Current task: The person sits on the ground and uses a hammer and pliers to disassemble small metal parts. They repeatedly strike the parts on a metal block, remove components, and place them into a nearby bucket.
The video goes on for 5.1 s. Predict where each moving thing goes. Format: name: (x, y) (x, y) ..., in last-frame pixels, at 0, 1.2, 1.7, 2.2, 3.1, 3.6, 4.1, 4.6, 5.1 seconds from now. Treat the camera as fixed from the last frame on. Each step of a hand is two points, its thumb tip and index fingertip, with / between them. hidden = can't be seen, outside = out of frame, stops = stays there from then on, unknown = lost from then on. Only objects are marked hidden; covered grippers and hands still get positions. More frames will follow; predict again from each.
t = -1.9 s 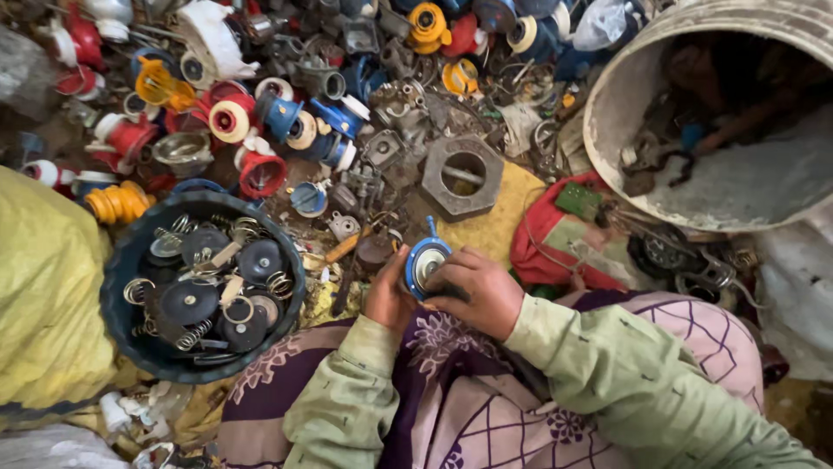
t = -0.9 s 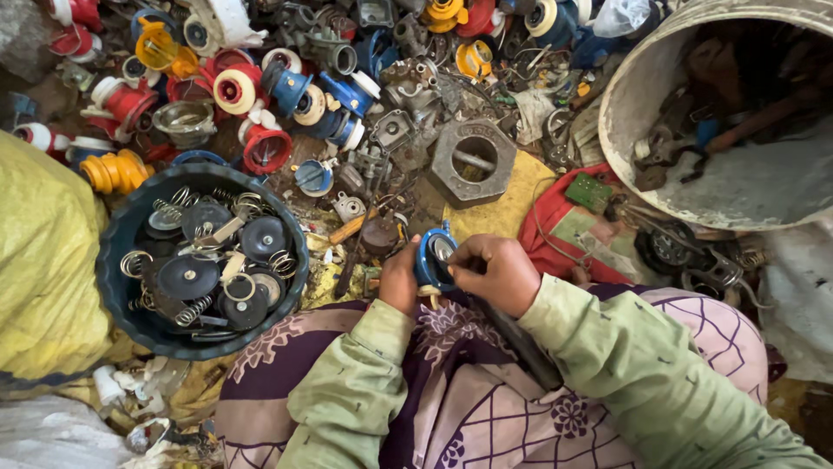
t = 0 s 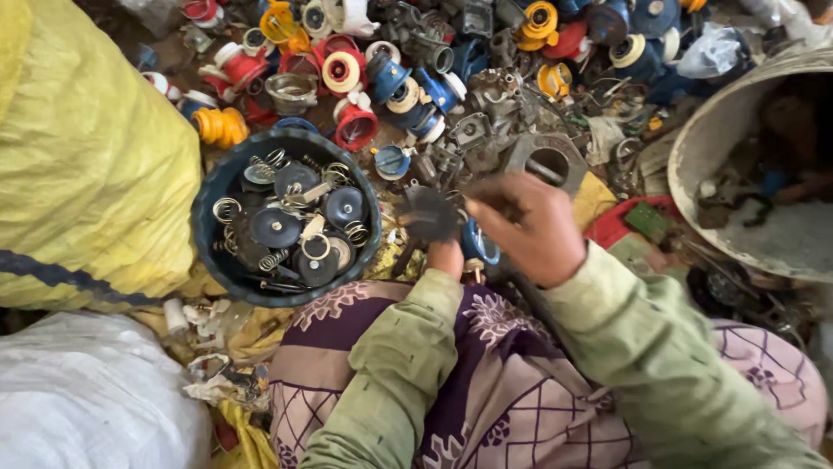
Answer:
blue gas regulator body: (478, 242) (608, 202) (675, 186) (688, 178) (616, 197) (653, 222) (647, 256) (637, 248) (599, 221)
black rubber diaphragm disc: (427, 215) (271, 226) stops
red-handled pliers: hidden (409, 304) (429, 271) (430, 227) (516, 263) (471, 240) (485, 213) (480, 194) (466, 189)
metal hammer: (534, 300) (534, 300) (534, 300) (534, 300) (534, 300) (534, 300) (599, 343) (715, 341) (680, 233)
cream plastic ring: hidden (560, 188) (629, 157) (588, 164) (552, 185) (511, 186) (527, 179) (518, 167) (515, 171)
left hand: (460, 222)/(469, 230) (430, 229)/(412, 233) (428, 287)/(408, 279) (423, 269)/(434, 236) (512, 295)/(506, 266) (472, 270)/(463, 264) (474, 230)/(461, 228) (474, 207)/(444, 195) (449, 220)/(428, 207)
right hand: (482, 214)/(485, 196) (612, 196)/(569, 194) (693, 190)/(624, 170) (614, 194)/(594, 175) (573, 213)/(585, 187) (538, 215)/(550, 209) (469, 282)/(480, 276) (539, 237)/(539, 229) (531, 211)/(556, 195)

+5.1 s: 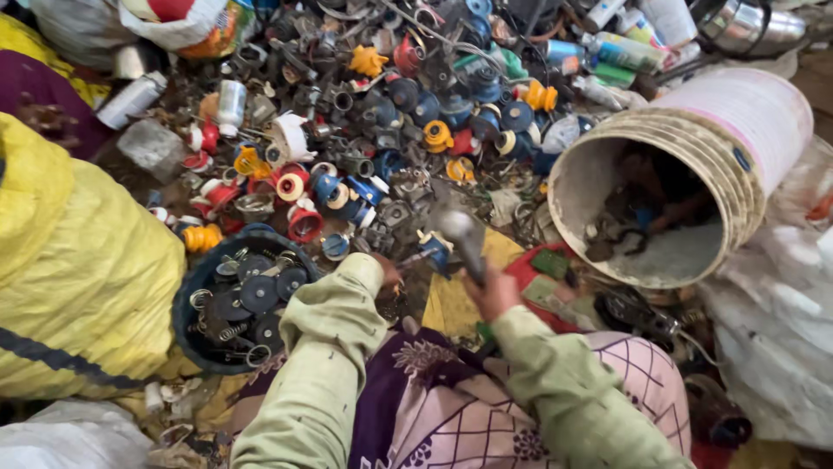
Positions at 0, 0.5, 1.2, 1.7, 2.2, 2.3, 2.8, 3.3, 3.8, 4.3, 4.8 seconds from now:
blue gas regulator body: (436, 253) (435, 250) (434, 251) (432, 252) (433, 254) (433, 256) (436, 250) (418, 326) stops
red-handled pliers: (407, 262) (408, 263) (405, 264) (404, 265) (402, 264) (403, 263) (404, 265) (392, 282) (378, 283) (375, 269) (383, 335)
metal hammer: (467, 248) (511, 212) (467, 230) (457, 237) (453, 232) (443, 239) (490, 197) (501, 246) (469, 335) (486, 337) (487, 334)
left hand: (402, 292)/(386, 284) (399, 296)/(389, 288) (387, 302)/(383, 294) (382, 300)/(378, 294) (379, 299)/(375, 293) (380, 299)/(375, 294) (383, 294)/(377, 292) (411, 306)/(389, 294) (358, 290)/(358, 278) (352, 276)/(354, 263) (371, 358)/(370, 324)
right hand: (461, 271)/(481, 255) (498, 251)/(503, 260) (465, 265)/(479, 265) (456, 262)/(470, 282) (448, 259)/(468, 270) (440, 268)/(462, 287) (482, 245)/(485, 250) (480, 272)/(486, 292) (451, 351)/(456, 337) (449, 315)/(464, 303) (454, 314)/(470, 301)

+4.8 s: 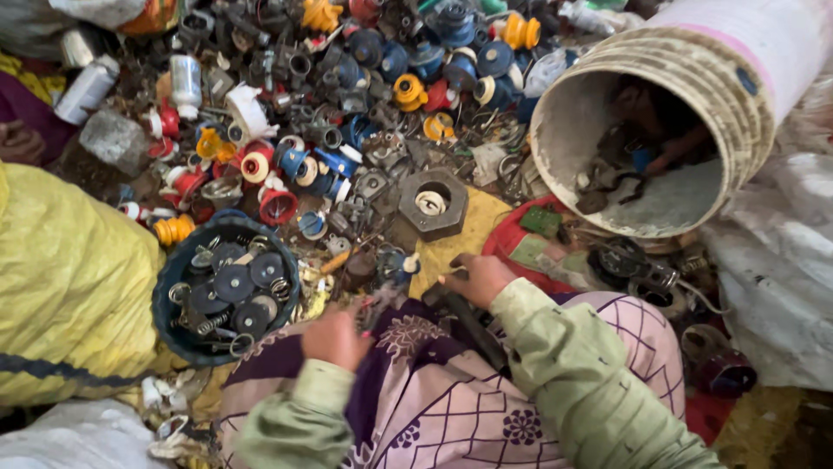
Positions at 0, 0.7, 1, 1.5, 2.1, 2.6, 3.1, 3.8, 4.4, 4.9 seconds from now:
red-handled pliers: (371, 310) (384, 342) (384, 342) (384, 342) (384, 342) (384, 342) (384, 342) (384, 342) (384, 342) (369, 336)
cream plastic ring: (429, 202) (429, 202) (429, 202) (429, 202) (429, 202) (429, 202) (409, 217) (263, 312) (444, 270) outside
small metal ring: hidden hidden hidden (358, 253) (188, 294) hidden hidden hidden hidden hidden
left hand: (364, 333)/(359, 299) (384, 255)/(379, 253) (393, 250)/(395, 248) (358, 249)/(351, 245) (195, 296)/(182, 302) (411, 227)/(412, 199) (401, 227)/(392, 218) (267, 310)/(263, 308) (365, 307)/(371, 308) (344, 300)/(351, 302)
right hand: (443, 282)/(460, 266) (441, 289)/(458, 277) (435, 299)/(450, 290) (446, 293)/(458, 282) (456, 289)/(470, 274) (432, 300)/(446, 290) (420, 299)/(432, 285) (445, 285)/(458, 270) (440, 249)/(435, 256) outside

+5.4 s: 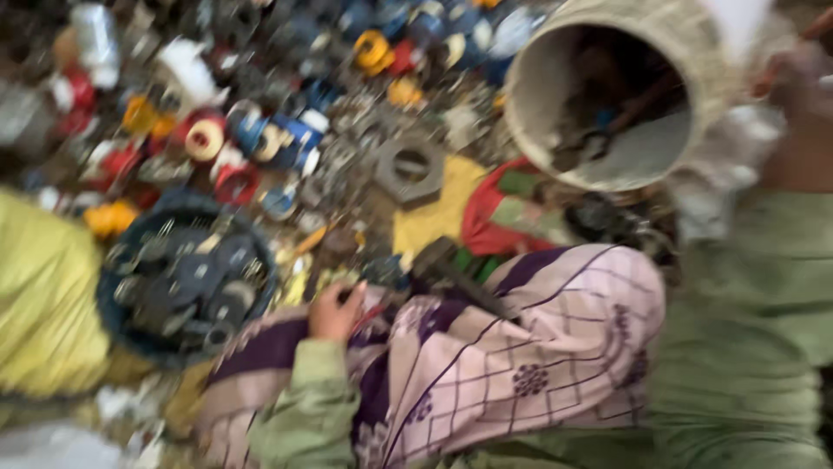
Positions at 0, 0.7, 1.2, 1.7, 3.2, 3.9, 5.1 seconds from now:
blue gas regulator body: (384, 271) (384, 271) (382, 276) (380, 216) (388, 256) (401, 222) (376, 200)
red-handled pliers: (367, 310) (374, 314) (381, 308) (347, 285) (324, 326) (398, 315) (367, 247)
left hand: (361, 288)/(358, 295) (375, 331)/(359, 323) (379, 319)/(365, 319) (337, 286)/(328, 288) (310, 362)/(319, 320) (388, 331)/(397, 301) (391, 256)/(385, 261)
right hand: (707, 48)/(740, 16) (438, 230)/(440, 212) (405, 300)/(385, 277) (388, 239)/(385, 200) (406, 253)/(408, 242) (426, 232)/(429, 226) (433, 294)/(450, 287)

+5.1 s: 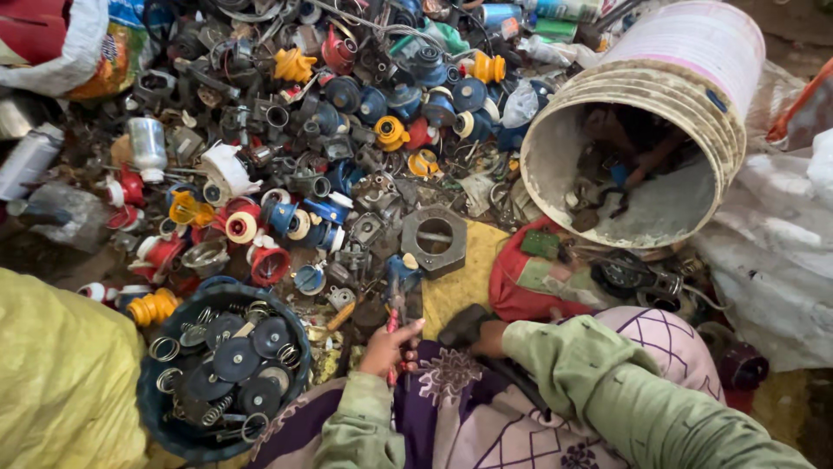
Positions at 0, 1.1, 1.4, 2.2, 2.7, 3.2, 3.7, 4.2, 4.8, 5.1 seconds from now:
blue gas regulator body: (402, 270) (398, 268) (411, 268) (406, 264) (414, 267) (410, 269) (406, 271) (207, 273) hidden hidden
red-handled pliers: (396, 317) (408, 321) (411, 314) (412, 303) (416, 308) (412, 317) (408, 315) (227, 380) (319, 342) (424, 348)
metal hammer: (475, 335) (432, 273) (452, 258) (440, 252) (463, 255) (423, 272) (476, 240) (501, 334) (501, 349) (497, 350)
left hand: (419, 323)/(413, 327) (439, 319)/(432, 326) (446, 324)/(437, 327) (451, 323)/(433, 332) (447, 327)/(436, 325) (445, 332)/(433, 328) (441, 337)/(428, 331) (275, 367)/(290, 377) (310, 333)/(320, 340) (437, 359)/(428, 364)
right hand: (463, 357)/(480, 348) (455, 296)/(472, 285) (466, 286)/(488, 282) (453, 286)/(459, 269) (466, 279)/(490, 278) (448, 299)/(458, 283) (480, 283)/(493, 293) (484, 333)/(490, 313) (469, 340)/(481, 324) (481, 328)/(491, 287)

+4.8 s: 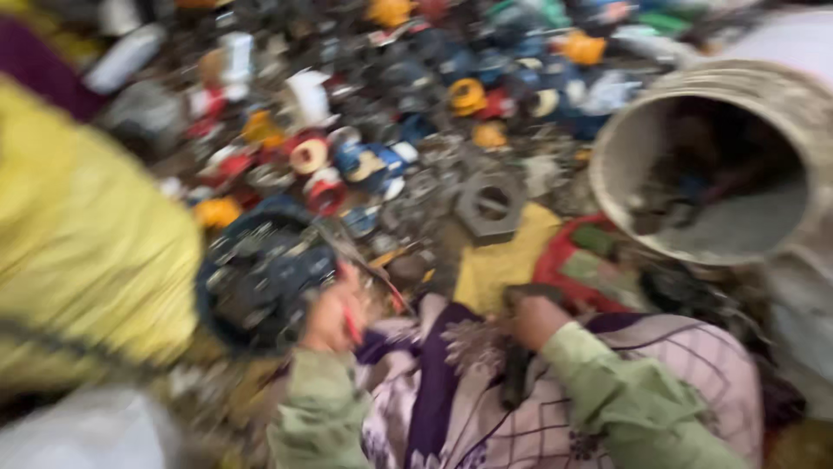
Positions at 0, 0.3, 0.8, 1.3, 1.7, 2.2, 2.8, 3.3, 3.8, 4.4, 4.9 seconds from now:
red-handled pliers: (358, 280) (449, 314) (450, 331) stops
blue gas regulator with domed cap: (521, 81) (521, 81) (521, 81) (522, 80) (542, 123) (561, 269) (504, 306) (493, 295) (486, 299) (481, 313) (384, 216)
left hand: (348, 271)/(356, 281) (458, 328)/(447, 331) (449, 307)/(446, 309) (450, 322)/(454, 330) (446, 310)/(446, 317) (438, 294)/(440, 282) (498, 326)/(450, 267) (459, 316)/(455, 296) (471, 335)/(454, 290) (489, 350)/(460, 288) (421, 245)/(390, 208)
right hand: (495, 316)/(510, 304) (513, 305)/(532, 269) (533, 204)/(545, 162) (524, 115)/(520, 74) (537, 134)/(568, 105) (581, 230)/(536, 231) (521, 245)/(471, 287) (496, 271)/(476, 275) (513, 271)/(476, 266) (523, 281)/(476, 278) (568, 228)/(568, 218)

